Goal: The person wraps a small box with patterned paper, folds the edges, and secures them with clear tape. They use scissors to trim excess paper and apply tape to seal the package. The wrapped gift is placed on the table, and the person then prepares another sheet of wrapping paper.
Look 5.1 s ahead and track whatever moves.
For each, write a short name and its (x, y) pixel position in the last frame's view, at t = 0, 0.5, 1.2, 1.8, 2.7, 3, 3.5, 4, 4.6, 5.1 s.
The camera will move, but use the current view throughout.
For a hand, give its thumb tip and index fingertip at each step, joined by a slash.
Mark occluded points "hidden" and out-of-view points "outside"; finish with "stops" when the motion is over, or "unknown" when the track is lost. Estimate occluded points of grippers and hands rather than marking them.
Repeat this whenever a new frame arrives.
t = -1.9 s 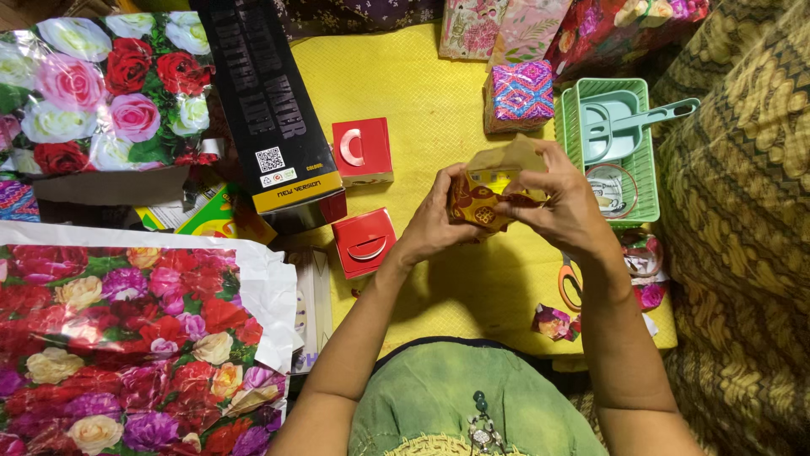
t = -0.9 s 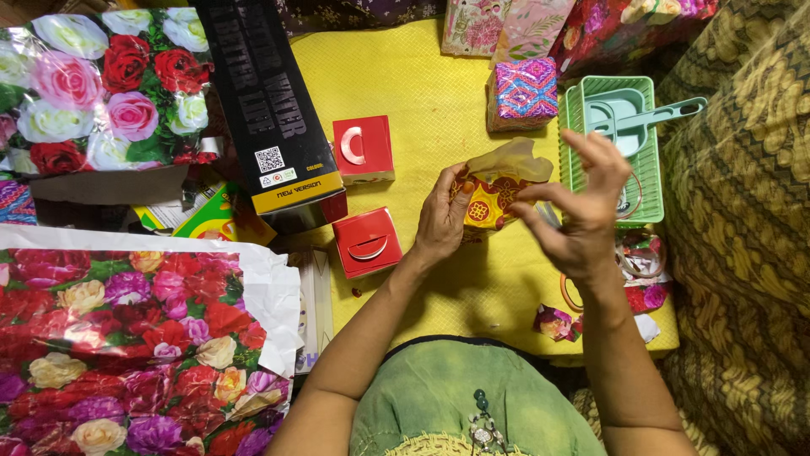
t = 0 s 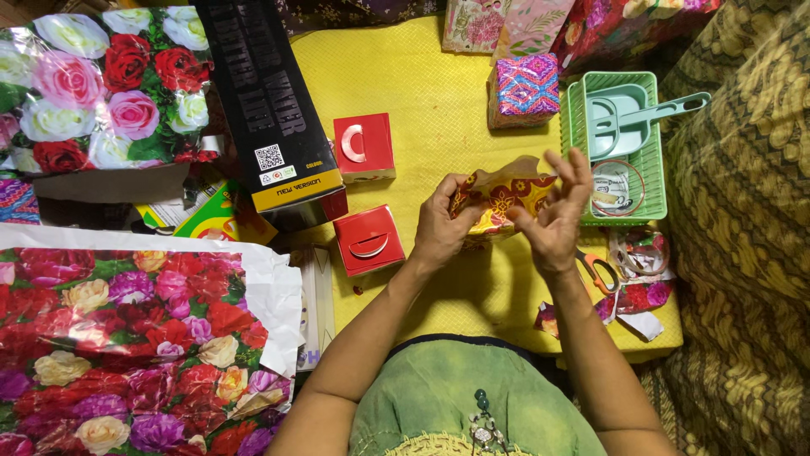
box wrapped in red and yellow patterned paper: (496, 203) (498, 206) (487, 206) (481, 208) (482, 204) (485, 201) (485, 203) (484, 205) (485, 211) (484, 212)
left hand: (483, 204)/(482, 188) (470, 206)/(456, 156) (458, 195)/(462, 152) (479, 191)/(470, 146) (469, 199)/(454, 155) (463, 209)/(446, 160) (457, 216)/(455, 177) (471, 200)/(463, 157) (475, 202)/(486, 185) (479, 204)/(488, 187)
right hand: (515, 213)/(569, 161) (516, 201)/(513, 176) (509, 205)/(514, 181) (493, 227)/(491, 205) (493, 228)/(489, 209) (492, 230)/(489, 209) (491, 229)/(489, 209) (495, 231)/(490, 209) (499, 190)/(496, 154) (494, 174)/(493, 172)

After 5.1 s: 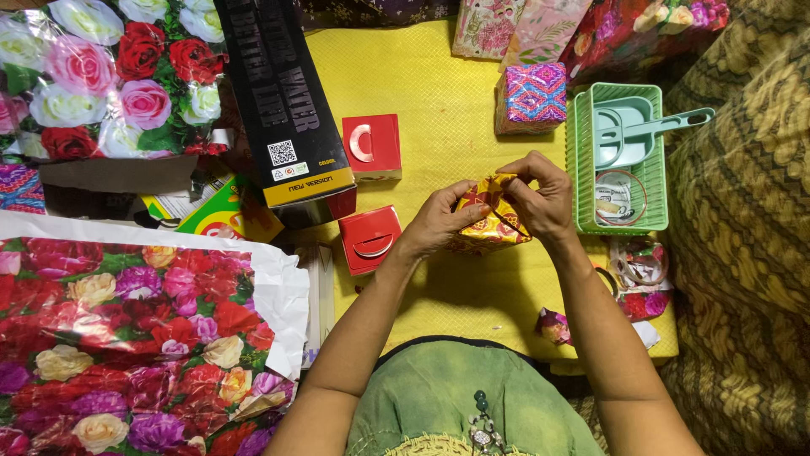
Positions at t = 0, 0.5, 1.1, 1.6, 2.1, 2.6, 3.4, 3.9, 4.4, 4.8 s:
left hand: (487, 208)/(496, 191) (489, 208)/(492, 193) (481, 199)/(486, 193) (478, 202)/(491, 193) (468, 203)/(480, 206) (476, 206)/(471, 190) (464, 183)/(459, 175) (453, 173)/(452, 158) (432, 175)/(429, 165) (436, 180)/(431, 170)
right hand: (503, 179)/(502, 176) (538, 168)/(519, 158) (509, 201)/(512, 177) (510, 205)/(511, 195) (496, 249)/(495, 216) (507, 237)/(529, 191) (503, 222)/(496, 192) (553, 207)/(529, 195) (569, 196)/(543, 186) (535, 222)/(530, 197)

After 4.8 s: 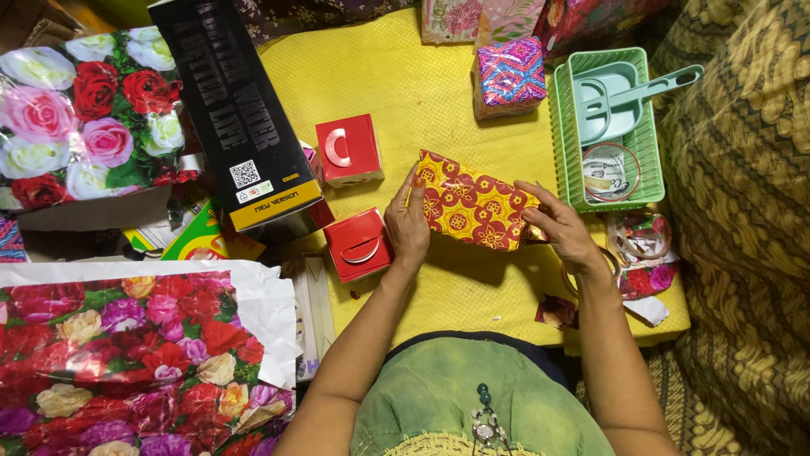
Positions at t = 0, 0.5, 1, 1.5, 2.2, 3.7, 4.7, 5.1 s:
box wrapped in red and yellow patterned paper: (473, 204) (484, 195) (490, 201) (487, 200) (460, 151) (432, 140) stops
left hand: (419, 182)/(415, 172) (487, 215)/(465, 170) (484, 234)/(489, 205) (492, 235)/(495, 205) (534, 229)/(535, 183) (544, 218)/(548, 212) (561, 185)/(555, 192) (564, 182)/(560, 187)
right hand: (524, 214)/(518, 188) (514, 227)/(509, 200) (538, 229)/(534, 191) (525, 242)/(518, 209) (615, 190)/(615, 178) (583, 181)/(589, 159) (593, 194)/(600, 183) (596, 190)/(597, 180)

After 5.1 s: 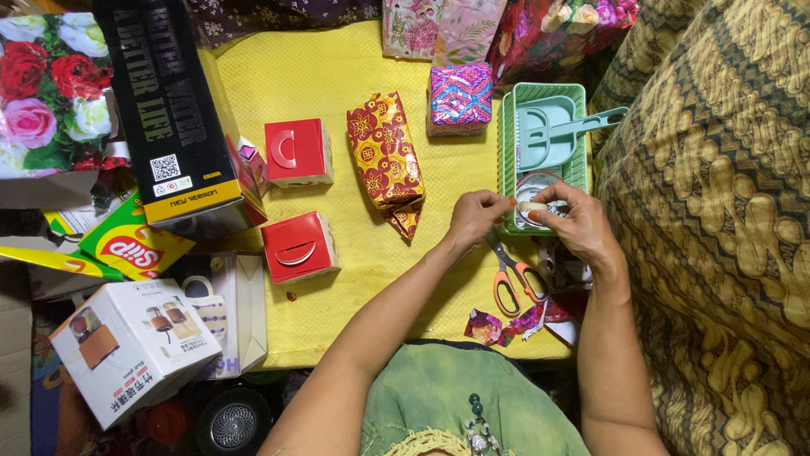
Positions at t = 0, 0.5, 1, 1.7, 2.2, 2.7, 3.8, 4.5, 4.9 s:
orange-handled scissors: (508, 265) (508, 265) (508, 265) (508, 265) (509, 261) (507, 264) (549, 280) (533, 263) (528, 259)
left hand: (510, 203)/(507, 207) (509, 206)/(511, 208) (500, 211)/(502, 213) (483, 217)/(483, 224) (479, 218)/(486, 218) (478, 218)/(486, 216) (484, 214)/(485, 217) stops
right hand: (534, 213)/(536, 203) (525, 212)/(530, 206) (532, 217)/(541, 213) (527, 213)/(538, 194) (509, 296)/(527, 270) (514, 295)/(523, 266) (551, 303)/(548, 285) (528, 277)/(523, 260) (522, 269)/(518, 256)

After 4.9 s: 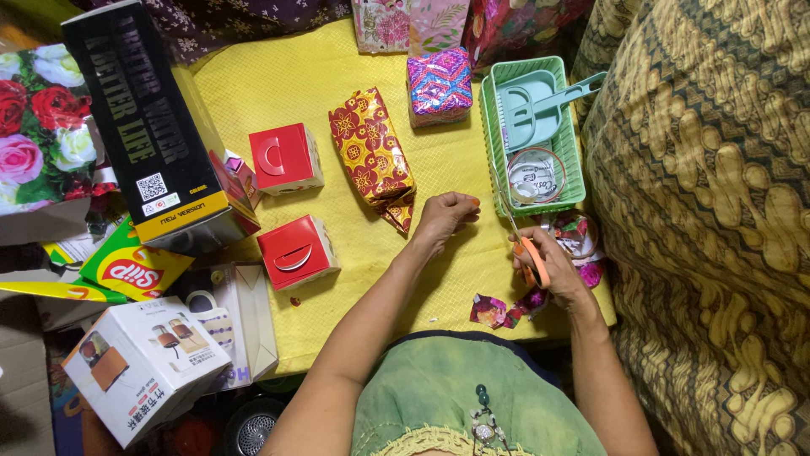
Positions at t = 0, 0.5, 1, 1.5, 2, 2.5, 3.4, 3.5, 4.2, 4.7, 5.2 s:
orange-handled scissors: (520, 241) (513, 243) (493, 245) (471, 266) stops
left hand: (475, 203)/(475, 204) (469, 203)/(471, 205) (456, 214)/(456, 217) (433, 233)/(437, 224) (397, 236)/(400, 217) (389, 204)/(386, 197) (384, 202)/(383, 188) (386, 206)/(382, 189) (393, 200)/(384, 186) stops
right hand: (515, 252)/(511, 239) (504, 258)/(507, 244) (491, 258)/(502, 242) (465, 229)/(465, 230) (433, 229)/(433, 223) (421, 211)/(425, 202) (392, 198)/(396, 192) (392, 198)/(397, 190) (414, 201)/(404, 186) (407, 191)/(404, 167) (402, 185)/(406, 178)

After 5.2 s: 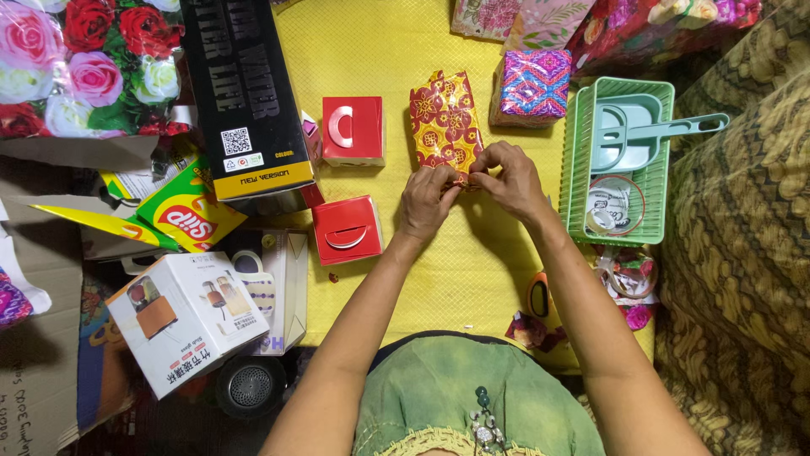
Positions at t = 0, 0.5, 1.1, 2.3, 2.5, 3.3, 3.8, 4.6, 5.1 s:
box wrapped in red and yellow patterned paper: (447, 128) (447, 129) (448, 132) (486, 180) (492, 178) (492, 204) (499, 208) (501, 194) (508, 187)
left hand: (461, 188)/(454, 175) (460, 188)/(454, 176) (461, 196)/(444, 168) (477, 186)/(474, 157) (484, 187)/(466, 149) (457, 172)/(459, 165) (498, 205)/(470, 161) (504, 230)/(463, 155) (514, 222)/(463, 162)
right hand: (471, 176)/(477, 170) (477, 171)/(492, 160) (466, 176)/(485, 137) (516, 214)/(526, 160) (505, 205)/(523, 145) (538, 173)/(540, 177) (532, 198)/(523, 176) (550, 200)/(555, 193) (514, 228)/(546, 150)

